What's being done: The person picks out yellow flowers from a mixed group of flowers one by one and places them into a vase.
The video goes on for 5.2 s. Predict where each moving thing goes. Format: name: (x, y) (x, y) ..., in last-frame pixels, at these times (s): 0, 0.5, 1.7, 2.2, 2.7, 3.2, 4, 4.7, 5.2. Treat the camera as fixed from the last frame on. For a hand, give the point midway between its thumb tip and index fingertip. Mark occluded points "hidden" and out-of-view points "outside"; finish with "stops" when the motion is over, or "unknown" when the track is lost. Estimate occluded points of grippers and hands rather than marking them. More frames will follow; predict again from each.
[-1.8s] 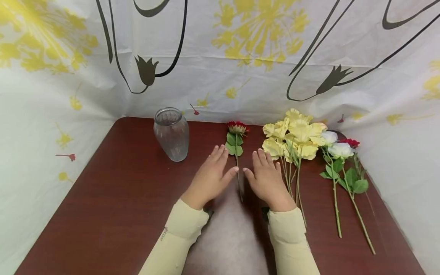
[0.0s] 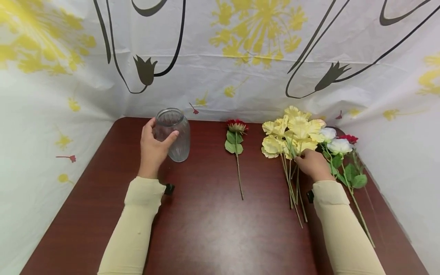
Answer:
clear glass vase: (173, 135) (181, 142) (183, 145) (183, 145) (183, 144) (183, 145) (183, 146) (185, 149) (189, 154)
yellow flower with green leaf: (303, 131) (304, 131) (313, 119) (314, 121) (318, 118) (323, 108) (318, 97) (324, 94) (334, 91)
left hand: (170, 125) (177, 132) (179, 135) (179, 135) (179, 135) (179, 135) (179, 136) (181, 139) (185, 145)
right hand: (303, 160) (306, 159) (314, 146) (319, 149) (326, 148) (316, 140) (291, 133) (279, 122) (278, 113)

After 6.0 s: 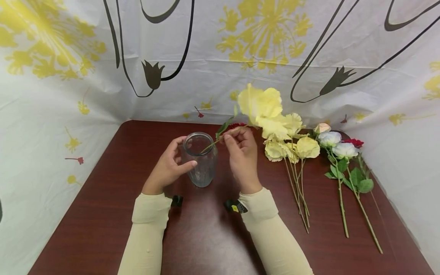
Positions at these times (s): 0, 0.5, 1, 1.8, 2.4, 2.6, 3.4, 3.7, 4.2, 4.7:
yellow flower with green leaf: (263, 111) (216, 131) stops
yellow flower: (294, 123) (294, 123) (294, 123) (290, 126) (297, 115) (304, 107) (350, 86) (365, 92) (363, 101) (325, 114)
left hand: (196, 150) (196, 150) (197, 151) (196, 150) (195, 150) (191, 149) stops
right hand: (231, 133) (224, 146) (279, 146) (300, 155) (302, 147) (303, 139) (316, 120) (316, 120) (302, 122) (270, 129)

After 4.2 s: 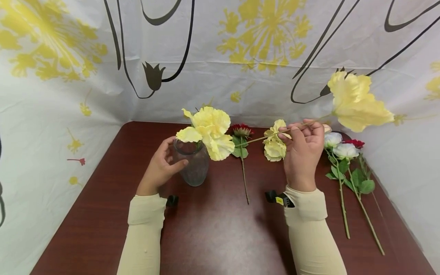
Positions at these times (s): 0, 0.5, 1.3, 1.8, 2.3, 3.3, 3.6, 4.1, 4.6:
yellow flower: (357, 103) (321, 117) (285, 128) (140, 146) stops
yellow flower: (274, 150) (274, 150) (274, 150) (274, 150) (274, 150) (274, 151) (282, 135) (297, 114) (318, 103)
right hand: (301, 123) (269, 130) (237, 134) (215, 147) (267, 147) (292, 168) (288, 155) (292, 137) (295, 126)

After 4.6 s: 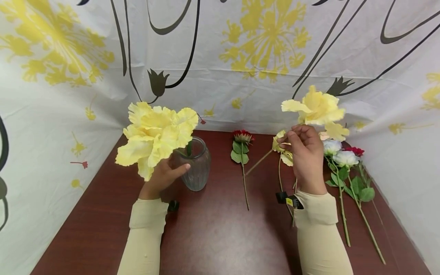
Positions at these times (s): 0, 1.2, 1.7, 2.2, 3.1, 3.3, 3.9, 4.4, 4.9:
yellow flower: (316, 109) (264, 124) (211, 122) stops
yellow flower: (280, 142) (280, 142) (280, 142) (280, 142) (280, 143) (279, 142) (283, 107) (305, 90) (334, 102)
right hand: (294, 131) (238, 132) (211, 148) (251, 152) (284, 165) (284, 165) (276, 137) (284, 122) (294, 120)

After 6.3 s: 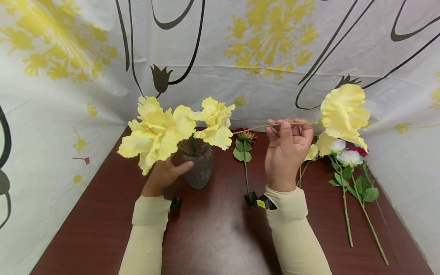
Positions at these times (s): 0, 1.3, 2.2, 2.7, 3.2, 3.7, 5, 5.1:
yellow flower: (344, 115) (233, 115) stops
yellow flower: (311, 153) (311, 153) (301, 153) (301, 142) (304, 128) (325, 121) (274, 124) (267, 123)
right hand: (291, 121) (244, 155) (305, 171) (300, 164) (293, 150) (293, 136) (243, 130) (236, 131)

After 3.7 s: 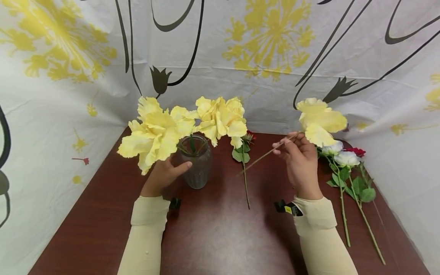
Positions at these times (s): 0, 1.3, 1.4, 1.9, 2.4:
yellow flower: (320, 122) (271, 124) (264, 124) (234, 132) (234, 132)
left hand: (192, 152) (191, 153) (191, 157) (188, 168) unknown
right hand: (290, 137) (241, 131) (234, 132) (227, 152) (271, 156)

